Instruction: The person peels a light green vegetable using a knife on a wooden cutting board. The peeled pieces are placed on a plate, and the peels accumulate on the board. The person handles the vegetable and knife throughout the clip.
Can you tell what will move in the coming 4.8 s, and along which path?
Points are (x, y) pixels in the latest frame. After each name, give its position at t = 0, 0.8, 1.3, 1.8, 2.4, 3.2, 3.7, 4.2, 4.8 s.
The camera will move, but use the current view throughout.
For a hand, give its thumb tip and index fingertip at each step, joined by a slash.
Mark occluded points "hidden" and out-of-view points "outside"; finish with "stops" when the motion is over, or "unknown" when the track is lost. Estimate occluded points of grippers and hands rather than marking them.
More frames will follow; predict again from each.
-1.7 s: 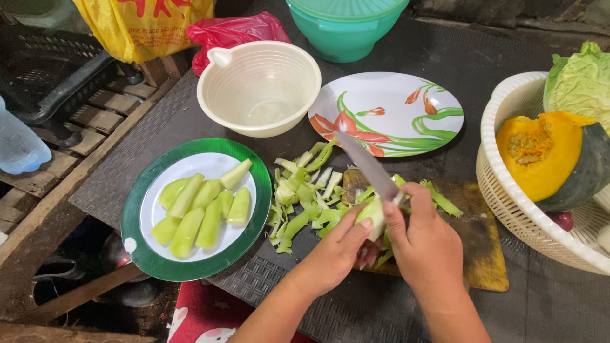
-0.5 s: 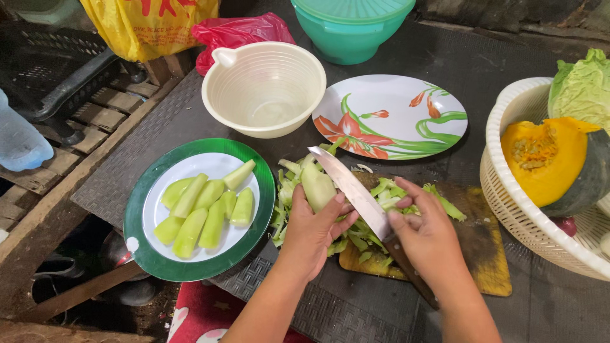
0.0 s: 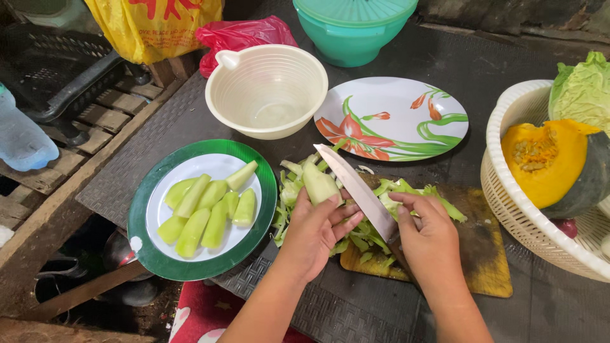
kitchen knife: (376, 213) (422, 183) (365, 214) (362, 213) (365, 215) (370, 191) (383, 197) (340, 202) (243, 204)
peeled light green vegetable piece: (320, 185) (331, 189) (345, 200) (349, 201) (356, 198) (345, 200) (318, 194) (270, 190) (115, 188)
left hand: (333, 198)/(331, 176) (322, 194)/(337, 184) (334, 198)/(349, 193) (343, 204)/(358, 200) (348, 201)/(365, 199) (332, 196)/(355, 194) (312, 192)/(331, 185) (281, 197)/(289, 179) (166, 197)/(184, 177)
right hand: (400, 210)/(393, 197) (418, 207)/(415, 185) (370, 235)/(371, 188) (368, 231)/(368, 192) (374, 233)/(374, 188) (380, 222)/(379, 187) (382, 225)/(398, 223) (350, 246)/(352, 200) (251, 248)/(251, 200)

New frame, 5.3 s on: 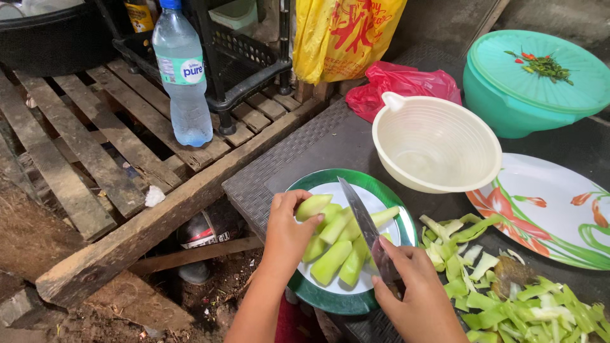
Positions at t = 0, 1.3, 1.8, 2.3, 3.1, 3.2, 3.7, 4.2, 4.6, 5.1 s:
kitchen knife: (373, 238) (467, 262) (568, 306) (551, 313) (498, 286) (520, 298) (503, 310) (507, 303) (550, 313) (554, 276)
peeled light green vegetable piece: (313, 207) (372, 233) stops
pile of green peels: (534, 313) (534, 313) (534, 313) (544, 290) (509, 266) (511, 267) (485, 258) (489, 251) (498, 254) (487, 241)
left hand: (320, 217)/(309, 198) (426, 247)/(427, 215) (460, 266)/(455, 232) (461, 270)/(452, 229) (506, 306)/(487, 253) (511, 322)/(493, 261) (485, 314)/(487, 260) (481, 303)/(477, 245) (493, 281)/(486, 245) (471, 252)/(470, 222)
right hand: (375, 281)/(380, 236) (467, 305)/(479, 269) (560, 332)/(563, 315) (547, 327)/(542, 310) (491, 314)/(490, 291) (518, 324)/(514, 302) outside/(495, 329) (500, 337)/(495, 315) (539, 323)/(537, 302) outside/(548, 295)

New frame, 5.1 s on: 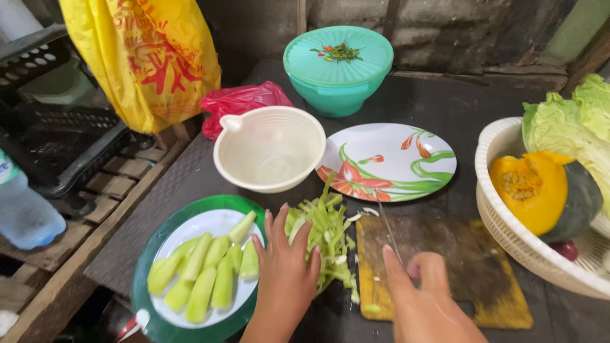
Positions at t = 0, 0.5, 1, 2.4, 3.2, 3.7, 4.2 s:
kitchen knife: (393, 243) (430, 267) (378, 224) hidden outside outside outside
pile of green peels: (322, 236) (342, 238) stops
left hand: (315, 252)/(306, 224) (324, 245)/(317, 215) (333, 241)/(329, 208) (497, 203)/(473, 163) (581, 193)/(554, 160) (600, 198)/(513, 168) (599, 217)/(541, 161)
right hand: (415, 315)/(395, 262) (412, 291)/(399, 246) (372, 280)/(357, 246) (423, 260)/(429, 233) outside outside outside

